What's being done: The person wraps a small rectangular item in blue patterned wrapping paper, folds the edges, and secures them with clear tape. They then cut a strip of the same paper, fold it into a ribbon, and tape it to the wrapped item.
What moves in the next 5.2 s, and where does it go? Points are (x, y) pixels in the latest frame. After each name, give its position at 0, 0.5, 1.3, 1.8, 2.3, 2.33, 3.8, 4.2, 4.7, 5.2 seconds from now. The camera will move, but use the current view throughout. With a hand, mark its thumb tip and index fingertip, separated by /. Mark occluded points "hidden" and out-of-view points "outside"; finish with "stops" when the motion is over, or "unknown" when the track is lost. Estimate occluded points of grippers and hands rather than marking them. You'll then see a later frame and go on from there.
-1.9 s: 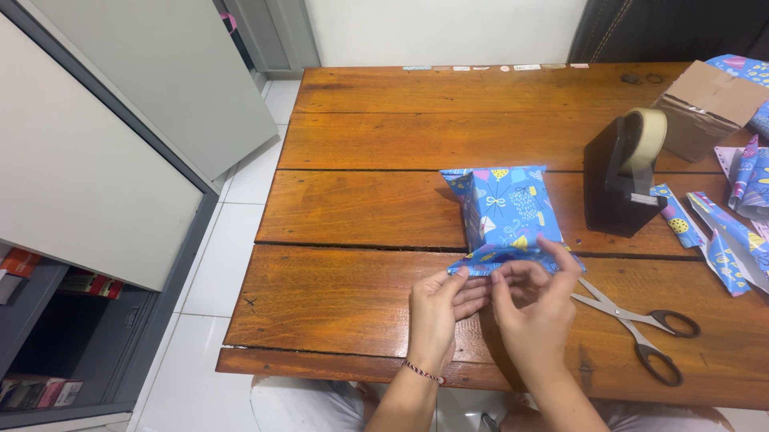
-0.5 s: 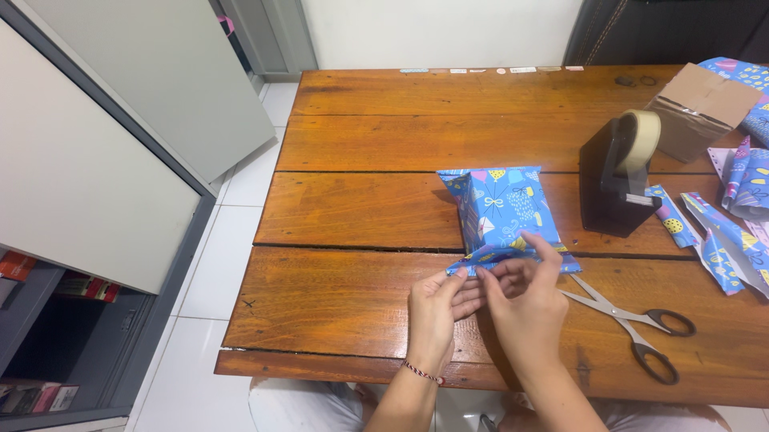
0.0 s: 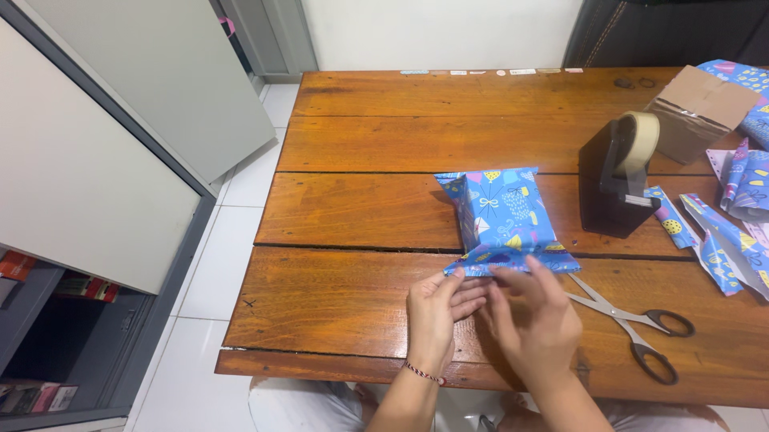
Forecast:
small piece of clear tape: hidden hidden (544, 250) (529, 279) (536, 295) (535, 294) (521, 276) (519, 276) hidden hidden
left hand: (458, 269)/(476, 271) (459, 271)/(477, 272) (449, 258)/(476, 275) (524, 282)/(524, 283) (535, 290)/(530, 293) (531, 292)/(526, 295) (510, 271)/(526, 279) (501, 269)/(525, 278) stops
right hand: (491, 287)/(534, 255) (496, 303)/(508, 257) (604, 291)/(550, 254) (579, 336)/(538, 286) (548, 299)/(545, 299) (550, 297)/(548, 298) (533, 277)/(530, 282) (535, 277)/(532, 282) (524, 275)/(539, 283) (531, 275)/(561, 255)

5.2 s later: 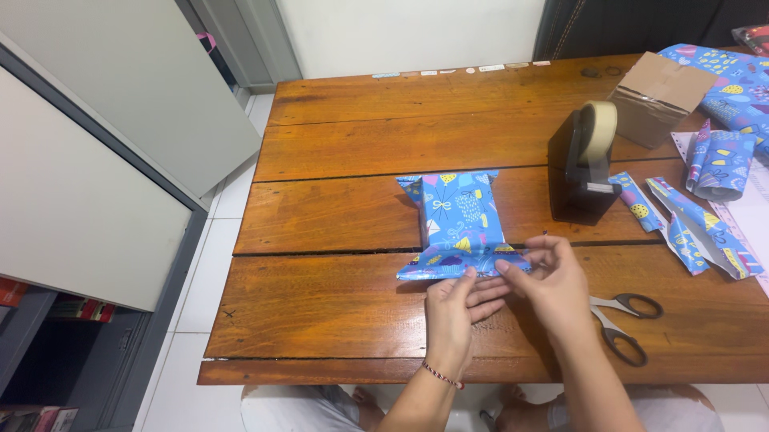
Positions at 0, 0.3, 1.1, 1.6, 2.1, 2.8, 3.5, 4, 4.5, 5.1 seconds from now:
package wrapped in blue patterned paper: (458, 223) (457, 224) (459, 230) (439, 231) (451, 239) (436, 256) (440, 279) (440, 282) (437, 281) (437, 268)
left hand: (468, 267)/(494, 272) (487, 269)/(498, 272) (402, 272)/(416, 296) (401, 261)/(406, 273) (372, 258)/(370, 253) (361, 278)/(371, 271) (373, 270)/(374, 269) (372, 267)/(375, 267) (368, 237)/(370, 244) (370, 278)/(377, 292)
right hand: (499, 267)/(528, 245) (500, 268)/(522, 240) (509, 284)/(533, 255) (491, 178)/(484, 181) (525, 236)/(526, 228) (507, 260)/(508, 252) (512, 261)/(510, 264) (504, 228)/(502, 229) (510, 223)/(508, 227) (515, 226)/(504, 231)

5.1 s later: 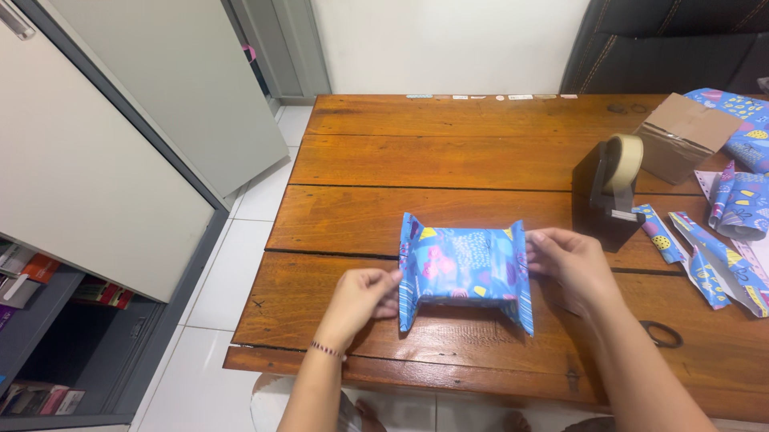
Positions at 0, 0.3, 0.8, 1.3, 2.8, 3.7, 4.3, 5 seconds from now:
package wrapped in blue patterned paper: (465, 268) (467, 265) (475, 255) (472, 249) (454, 223) (436, 227) (460, 217) (460, 217)
left hand: (399, 273)/(404, 287) (405, 289)/(406, 296) (410, 280)/(405, 288) (405, 296)/(404, 310) (394, 201)/(396, 204) (383, 249)/(386, 258) (363, 227)/(370, 245) (373, 215)/(384, 227)
right hand: (538, 236)/(527, 240) (533, 286)/(533, 303) (537, 279)/(541, 294) (546, 304)/(543, 315) (524, 199)/(522, 205) (460, 182)/(456, 188) (745, 201)/(750, 209) (767, 224)/outside

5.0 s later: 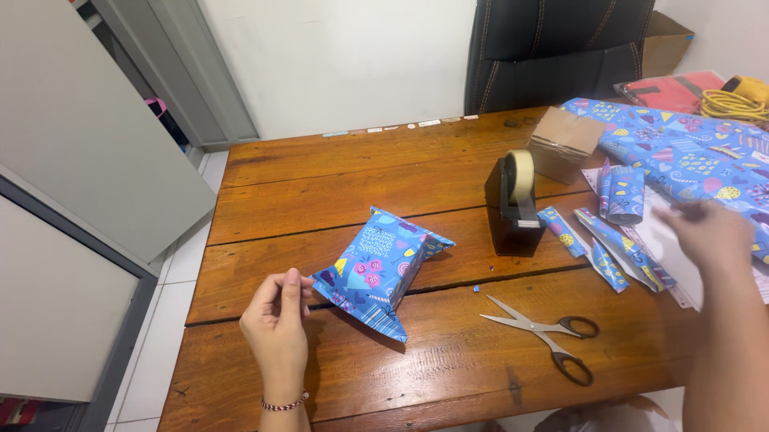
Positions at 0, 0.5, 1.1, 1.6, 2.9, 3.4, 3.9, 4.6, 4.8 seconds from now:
package wrapped in blue patterned paper: (380, 268) (380, 268) (380, 268) (380, 268) (380, 268) (380, 268) (380, 268) (365, 197) (379, 187)
wide strip of blue wrapping paper with white back: (621, 192) (631, 190) (437, 332) (433, 349) (451, 298) (417, 346) (398, 259) (358, 293) (351, 287)
left hand: (293, 274)/(308, 283) (343, 310)/(350, 305) (430, 352)/(420, 329) (406, 380)/(393, 334) (319, 355)/(301, 313) (320, 367)/(346, 339) (327, 266)/(347, 247) (297, 291)/(322, 285) (315, 288)/(328, 281)
right hand: (650, 215)/(684, 213) (636, 232)/(679, 211) (450, 363)/(455, 316) (492, 324)/(472, 300) (567, 260)/(565, 236) (502, 306)/(476, 293) (461, 219)/(442, 215) (389, 213)/(354, 160) (357, 222)/(349, 199)

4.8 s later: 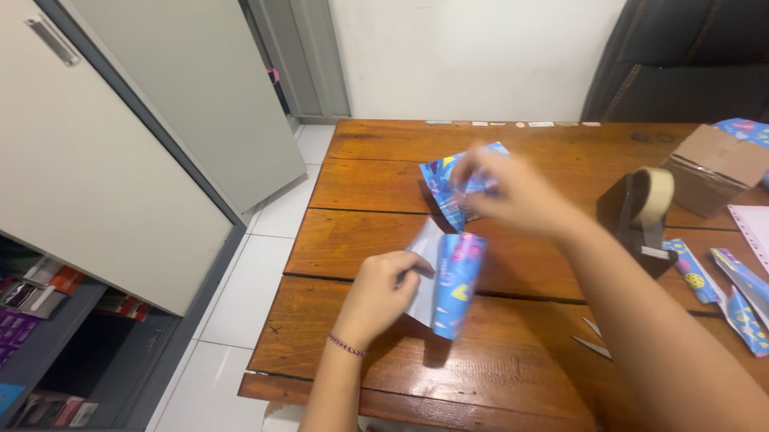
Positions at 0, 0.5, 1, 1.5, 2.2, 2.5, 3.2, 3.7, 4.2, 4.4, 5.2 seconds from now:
wide strip of blue wrapping paper with white back: (445, 280) (469, 296) (499, 290) (489, 292) (482, 277) (478, 282) (476, 284) (476, 282) (476, 285) stops
left hand: (414, 272)/(427, 269) (434, 262)/(446, 257) (390, 294)/(397, 290) (407, 313)/(412, 292) (409, 301)/(405, 302) (404, 305)/(392, 307) (403, 316)/(385, 298) (517, 349)/(495, 291) (516, 358)/(485, 303) (516, 362)/(475, 306) (485, 384)/(445, 311)
right hand: (465, 216)/(461, 190) (526, 389)/(467, 325) (592, 339)/(590, 339) (596, 318)/(578, 302) (580, 282)/(582, 274) (570, 290)/(574, 285) (565, 290)/(574, 285) (563, 290)/(574, 284) (563, 289)/(573, 282) (562, 290)/(574, 284) (567, 294)/(573, 271)

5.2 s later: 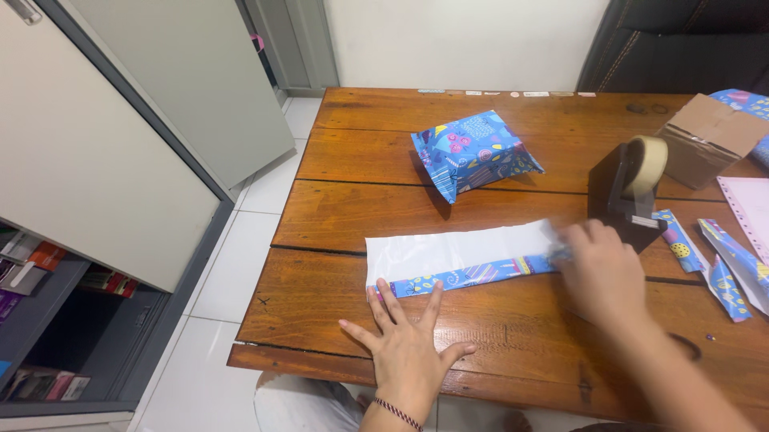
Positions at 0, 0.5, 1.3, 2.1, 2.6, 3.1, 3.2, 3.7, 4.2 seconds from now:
wide strip of blue wrapping paper with white back: (464, 258) (470, 258) (472, 257) (462, 244) (460, 240) (467, 239) (468, 239) (472, 241) (470, 248)
left hand: (472, 349)/(435, 280) (469, 349)/(435, 279) (448, 345)/(378, 289) (410, 287)/(397, 272) (376, 264)/(375, 269) (397, 285)/(367, 251) (393, 281)/(368, 254) (450, 309)/(446, 260) (477, 330)/(450, 267)
right hand: (557, 261)/(564, 238) (471, 312)/(495, 263) (541, 290)/(580, 256) (468, 279)/(468, 244) (457, 261)/(466, 254) (449, 269)/(468, 255) (450, 269)/(468, 257) (458, 267)/(466, 253) (499, 264)/(515, 256)

